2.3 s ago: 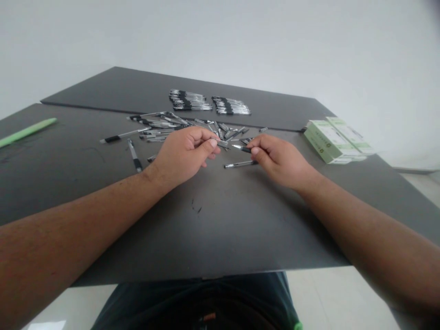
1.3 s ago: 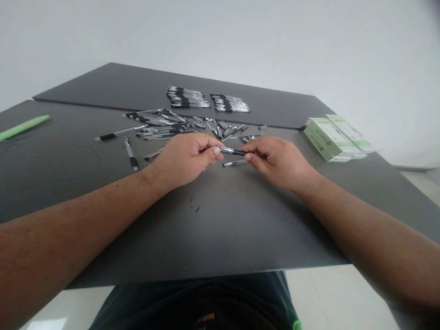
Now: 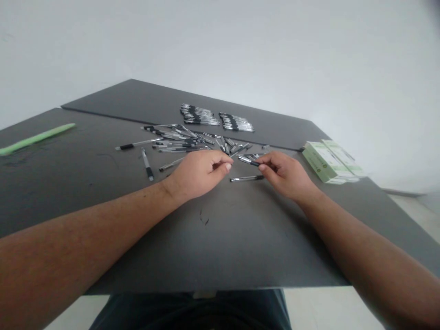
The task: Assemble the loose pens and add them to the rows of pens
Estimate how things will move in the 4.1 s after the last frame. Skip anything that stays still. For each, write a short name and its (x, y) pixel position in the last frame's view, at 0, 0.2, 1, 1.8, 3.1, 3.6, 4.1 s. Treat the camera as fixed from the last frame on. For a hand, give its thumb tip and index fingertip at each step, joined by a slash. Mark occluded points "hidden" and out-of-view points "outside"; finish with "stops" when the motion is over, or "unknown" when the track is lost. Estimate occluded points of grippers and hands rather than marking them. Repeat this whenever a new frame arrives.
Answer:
clear pen with black grip: (258, 164) (264, 148) (238, 128) hidden hidden hidden hidden
clear pen cap: (244, 159) (252, 145) hidden hidden hidden hidden hidden
clear pen barrel with black grip: (247, 179) (247, 179) (247, 179) (247, 179) (249, 178) (280, 150) (305, 144)
left hand: (229, 166)/(232, 167) (229, 169)/(234, 172) (230, 174)/(234, 178) (229, 174)/(234, 178) (227, 175)/(230, 175) (227, 174)/(230, 172) (228, 159)/(227, 159)
right hand: (261, 167)/(254, 165) (263, 150)/(259, 148) (240, 132)/(240, 132) (265, 140)/(264, 142) (258, 179)/(255, 179) (279, 151)/(280, 149) (300, 129)/(297, 140)

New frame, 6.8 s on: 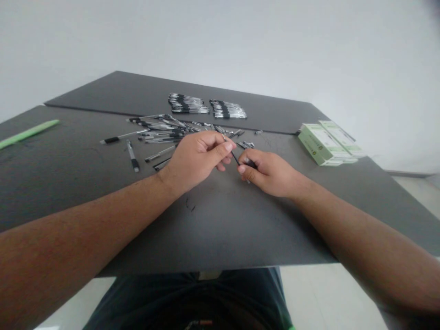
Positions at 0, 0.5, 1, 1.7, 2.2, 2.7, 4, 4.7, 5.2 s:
clear pen barrel with black grip: (250, 164) (253, 155) (252, 158) (241, 161) (240, 164) (273, 136) (272, 134) (269, 132) (268, 131)
thin black ink refill: (233, 153) (221, 133) (223, 138) (231, 154) hidden hidden hidden hidden hidden
left hand: (235, 145)/(232, 152) (203, 107)/(201, 118) (212, 115)/(207, 125) (235, 159)/(236, 159) (233, 161)/(229, 161) (224, 147)/(222, 145) (244, 147)/(244, 146) (244, 150)/(243, 149) (244, 150)/(242, 150)
right hand: (238, 170)/(243, 172) (251, 157)/(240, 159) (250, 161)/(238, 162) (241, 167)/(240, 159) (240, 170)/(243, 165) (266, 131)/(265, 129) (271, 129)/(269, 127) (267, 129)/(266, 127) (265, 130)/(265, 128)

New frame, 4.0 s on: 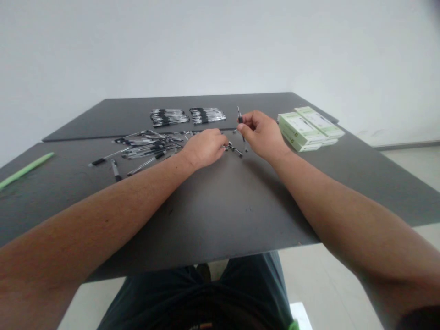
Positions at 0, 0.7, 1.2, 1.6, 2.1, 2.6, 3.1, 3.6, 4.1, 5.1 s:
clear pen barrel with black grip: (243, 131) (239, 129) (238, 129) (237, 127) (237, 128) (235, 130) (232, 132) (221, 152) (219, 158) (218, 164)
small silver pen tip: hidden hidden hidden hidden hidden hidden hidden (195, 154) (199, 158) (205, 165)
left hand: (223, 148)/(224, 147) (224, 150)/(224, 149) (224, 150)/(223, 151) (223, 153)/(223, 152) (221, 154)/(224, 155) (221, 154)/(219, 156) (207, 152)/(207, 153) (194, 160)/(193, 158) (195, 161)/(196, 161) (199, 167)/(201, 167)
right hand: (240, 127)/(239, 125) (236, 128)/(236, 126) (234, 129)/(235, 126) (234, 129)/(235, 127) (233, 130)/(234, 128) (233, 133)/(233, 130) (231, 136)/(229, 134) (220, 156)/(215, 155) (221, 161)/(212, 159) (218, 166)/(210, 165)

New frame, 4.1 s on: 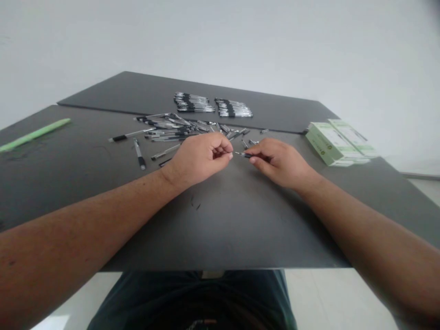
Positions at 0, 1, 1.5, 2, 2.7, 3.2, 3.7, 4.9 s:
clear pen barrel with black grip: (250, 157) (248, 162) (247, 164) (247, 164) (247, 165) (246, 165) (248, 164) (247, 161)
small silver pen tip: (232, 153) (236, 162) (236, 163) (235, 164) (236, 164) (237, 164) (236, 163) (235, 160)
left hand: (227, 156)/(229, 155) (230, 163)/(231, 163) (232, 165)/(233, 164) (231, 165)/(232, 166) (232, 165)/(233, 166) (232, 165)/(232, 166) (231, 164)/(233, 165) (232, 163)/(233, 160)
right hand: (252, 160)/(242, 156) (248, 165)/(238, 162) (247, 166)/(241, 163) (247, 166)/(241, 167) (247, 169)/(244, 167) (245, 169)/(243, 169) (249, 167)/(245, 167) (249, 165)/(248, 165)

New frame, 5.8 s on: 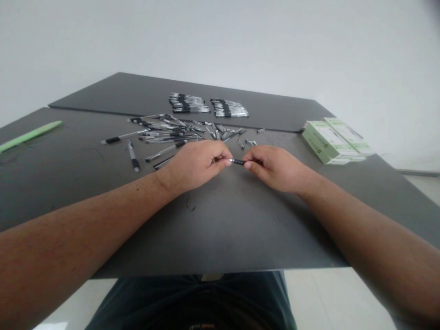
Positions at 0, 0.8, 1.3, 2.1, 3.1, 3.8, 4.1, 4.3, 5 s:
clear pen barrel with black grip: (243, 163) (268, 129) (268, 129) (262, 136) (252, 152) (252, 153) (249, 155) stops
small silver pen tip: (231, 161) (260, 117) (259, 117) (250, 125) (239, 146) (237, 148) hidden hidden hidden
clear pen cap: hidden hidden hidden (235, 132) (227, 143) (229, 146) (231, 149) stops
left hand: (228, 161)/(229, 163) (231, 142)/(237, 143) (238, 146)/(236, 148) (232, 138)/(232, 132) (222, 140)/(221, 139) (225, 143)/(223, 142) (225, 147)/(228, 146) (225, 148)/(229, 147) (226, 151)/(229, 151)
right hand: (244, 165)/(244, 167) (267, 132)/(267, 133) (269, 131)/(265, 132) (262, 138)/(259, 140) (254, 154)/(248, 154) (253, 156)/(248, 156) (252, 158)/(246, 158) stops

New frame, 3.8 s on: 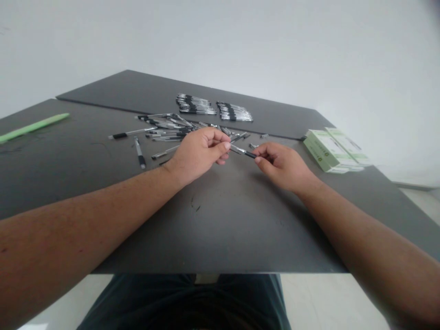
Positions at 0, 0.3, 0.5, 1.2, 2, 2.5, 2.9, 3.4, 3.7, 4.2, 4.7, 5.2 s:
clear pen barrel with black grip: (256, 157) (254, 158) (253, 158) (253, 159) (252, 159) (252, 161) (252, 160) (249, 158) (247, 155) (247, 155) (243, 146) (245, 148)
clear pen cap: (234, 148) (236, 152) (237, 152) (237, 155) (236, 156) (237, 156) (237, 156) (233, 153) (230, 150) (231, 151) (226, 143) (228, 143)
left hand: (231, 145)/(229, 144) (230, 149)/(233, 148) (230, 150)/(234, 149) (231, 153)/(234, 154) (233, 154)/(234, 154) (232, 155)/(234, 156) (232, 155)/(234, 156) (231, 151)/(230, 154) (229, 148)/(227, 149) (229, 149)/(228, 151) (225, 140)/(223, 142) (228, 139)/(225, 144)
right hand: (257, 160)/(252, 160) (256, 162)/(249, 161) (255, 161)/(248, 160) (256, 161)/(248, 162) (256, 162)/(249, 162) (257, 163)/(250, 164) (256, 162)/(249, 163) (256, 159)/(249, 156) (258, 160)/(256, 160) (258, 159)/(255, 161) (265, 149)/(261, 148) (262, 155)/(258, 154)

